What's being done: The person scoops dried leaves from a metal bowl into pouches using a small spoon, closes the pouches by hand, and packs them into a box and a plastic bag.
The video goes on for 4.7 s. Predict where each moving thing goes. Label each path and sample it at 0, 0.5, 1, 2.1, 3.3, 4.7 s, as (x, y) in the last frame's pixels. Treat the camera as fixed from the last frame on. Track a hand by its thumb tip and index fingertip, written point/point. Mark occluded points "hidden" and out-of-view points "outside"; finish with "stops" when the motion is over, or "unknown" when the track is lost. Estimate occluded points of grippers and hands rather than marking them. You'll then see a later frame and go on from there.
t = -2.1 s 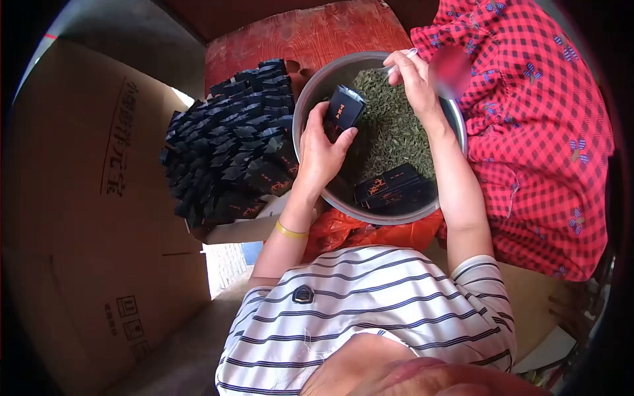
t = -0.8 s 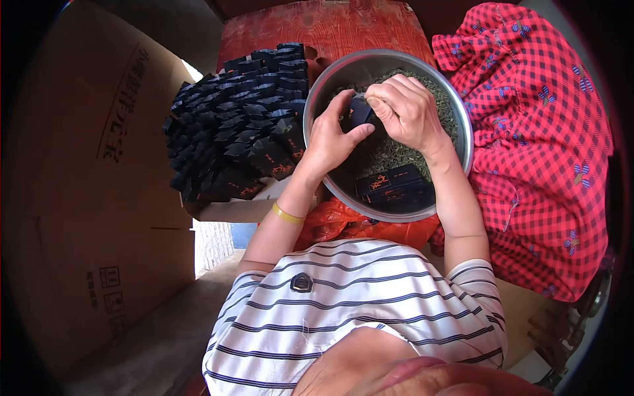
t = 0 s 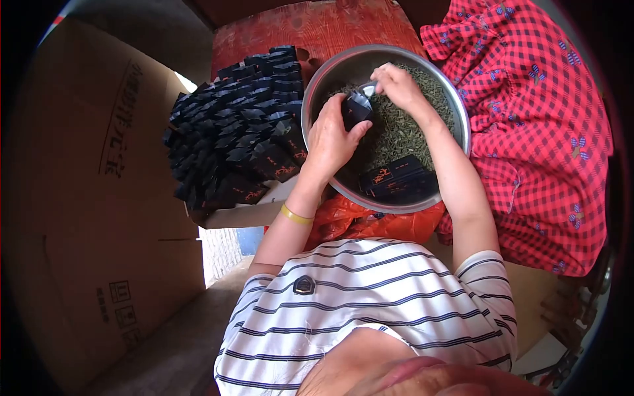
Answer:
left hand: (368, 125)/(342, 97) (369, 122)/(341, 94) (365, 118)/(337, 91) (364, 120)/(336, 93) (360, 119)/(336, 91) (344, 104)/(343, 100)
right hand: (376, 71)/(373, 78) (378, 78)/(380, 80) (370, 83)/(372, 87) (375, 76)/(375, 74) (358, 92)/(361, 91) (355, 98)/(358, 94)

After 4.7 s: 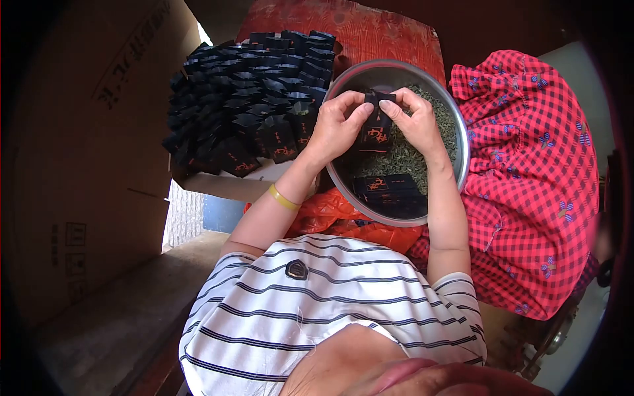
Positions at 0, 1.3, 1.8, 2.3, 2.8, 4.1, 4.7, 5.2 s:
black pouch with orange print: (375, 124) (290, 133) (305, 132) (305, 132) (305, 132) (305, 132) hidden hidden
black pouch with orange print: (383, 186) (383, 186) (383, 186) (396, 190) (398, 158) (395, 110) (391, 120) (374, 105)
left hand: (370, 106)/(369, 103) (390, 197)/(389, 184) (377, 172)/(380, 173) (387, 200)/(383, 179) (391, 155)/(386, 160) (385, 122)/(390, 125) (386, 132)/(386, 111) (381, 124)/(371, 96)
right hand: (382, 105)/(385, 103) (280, 134)/(281, 126) (379, 93)/(373, 86) (410, 87)/(403, 81) (420, 89)/(410, 83) (401, 113)/(399, 107) (396, 126)/(389, 118) (413, 110)/(414, 106)

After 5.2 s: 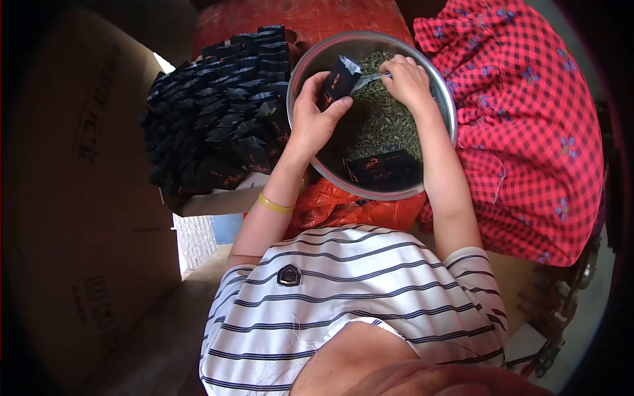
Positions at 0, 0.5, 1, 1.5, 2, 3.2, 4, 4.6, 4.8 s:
clear plastic spoon: (365, 80) (355, 66) (351, 68) (350, 76) (377, 53) (362, 73) (364, 59) (363, 81) (358, 84)
black pouch with orange print: (339, 83) (321, 77) (320, 75) (324, 76) (337, 83) stops
left hand: (351, 100)/(333, 75) (337, 90)/(316, 69) (334, 87)/(314, 66) (336, 90)/(317, 67) (345, 99)/(324, 75) stops
right hand: (384, 76)/(384, 71) (371, 73)/(376, 72) (372, 66)/(375, 60) (356, 65)/(353, 66) (406, 36)/(395, 42) (371, 62)/(374, 63) (401, 47)/(391, 53) (369, 66)/(374, 67) (362, 66)/(362, 75)

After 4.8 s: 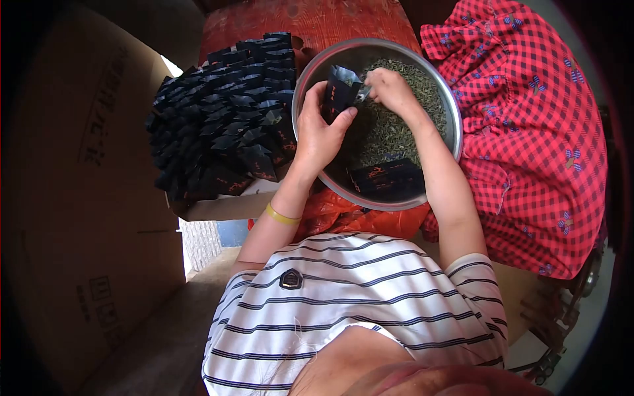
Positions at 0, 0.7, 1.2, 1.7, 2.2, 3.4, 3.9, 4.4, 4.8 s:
clear plastic spoon: (364, 93) (362, 82) (356, 92) (373, 74) (366, 86) stops
black pouch with orange print: (341, 94) (346, 103) (347, 105) (346, 104) (341, 103) (374, 59) (367, 75) (368, 71) (361, 59)
black pouch with orange print: (383, 175) (383, 175) (383, 175) (383, 175) (383, 175) (383, 175) (383, 175) (396, 175) (396, 163)
left hand: (353, 111)/(330, 85) (357, 118)/(334, 90) (358, 119)/(337, 92) (354, 114)/(332, 87) (348, 106)/(345, 86) (318, 89)/(311, 77) (353, 110)/(357, 113) (380, 174)/(382, 167) (372, 160)/(377, 156)
right hand: (368, 74)/(368, 83) (379, 74)/(381, 74) (364, 91)/(371, 89) (405, 59)/(398, 61) (343, 122)/(347, 105) (394, 57)/(395, 51) (375, 71)/(381, 62) (374, 69)/(378, 59) (375, 64)/(374, 56)

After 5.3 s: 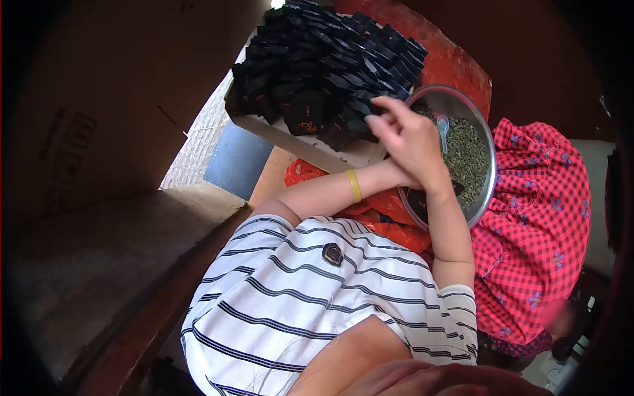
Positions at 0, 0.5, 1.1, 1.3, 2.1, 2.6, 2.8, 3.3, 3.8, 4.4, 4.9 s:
clear plastic spoon: (443, 128) (443, 128) (443, 128) (443, 128) (443, 128) (457, 127) (463, 127) (479, 126) (475, 135) (463, 139) (456, 127)
black pouch with orange print: (355, 119) (380, 122) hidden hidden hidden hidden hidden hidden hidden hidden hidden
black pouch with orange print: (441, 187) (457, 149) (460, 158) (459, 155) (450, 153) (450, 135) (450, 136) (450, 135) (450, 135) (446, 143) (442, 135)
left hand: (443, 175)/(446, 164) (438, 143)/(438, 146) (442, 145)/(446, 149) (443, 137)/(442, 137) (442, 163)/(449, 137) (444, 150)/(441, 119) (444, 150)/(440, 118) (443, 147)/(440, 117) (442, 148)/(439, 119) (438, 152)/(446, 124) (440, 146)/(442, 121)
right hand: (374, 120)/(376, 103) (493, 136)/(481, 131) (483, 152)/(471, 151) (474, 161)/(467, 158) (453, 148)/(449, 150) (447, 146)/(451, 138) (450, 143)/(451, 136) (497, 136)/(499, 134) (493, 141)/(491, 137) (482, 133)/(470, 134) (475, 127)/(472, 124)

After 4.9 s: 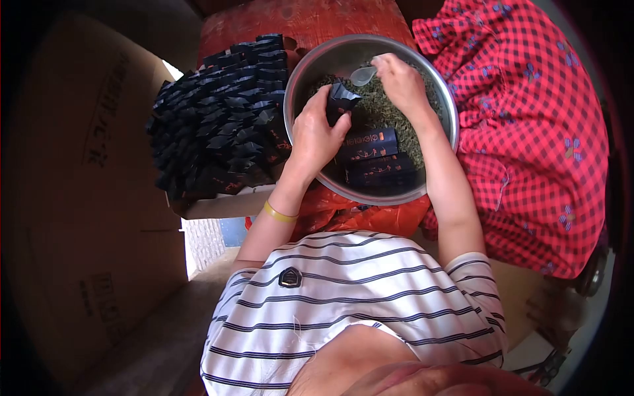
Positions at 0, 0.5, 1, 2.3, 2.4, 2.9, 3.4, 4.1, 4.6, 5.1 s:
clear plastic spoon: (363, 75) (352, 84) (357, 83) (353, 84) (351, 86) (353, 86) (364, 67) (339, 91) (360, 87) hidden
black pouch with orange print: (341, 103) (341, 104) (340, 106) (340, 106) (341, 103) (338, 102) (337, 101) (337, 102) (331, 98) (328, 97)
left hand: (346, 116)/(332, 90) (344, 118)/(328, 90) (346, 118)/(327, 91) (348, 118)/(327, 92) (348, 118)/(328, 91) (345, 116)/(327, 88) (343, 115)/(324, 86) (343, 117)/(324, 88) (344, 108)/(316, 78) (323, 94)/(313, 81)
right hand: (377, 61)/(376, 59) (364, 58)/(360, 70) (377, 61)/(374, 69) (371, 66)/(372, 68) (361, 76)/(366, 73) (360, 71)/(365, 72) (403, 46)/(389, 53) (356, 88)/(361, 86) (377, 65)/(381, 64) (342, 98)/(334, 89)

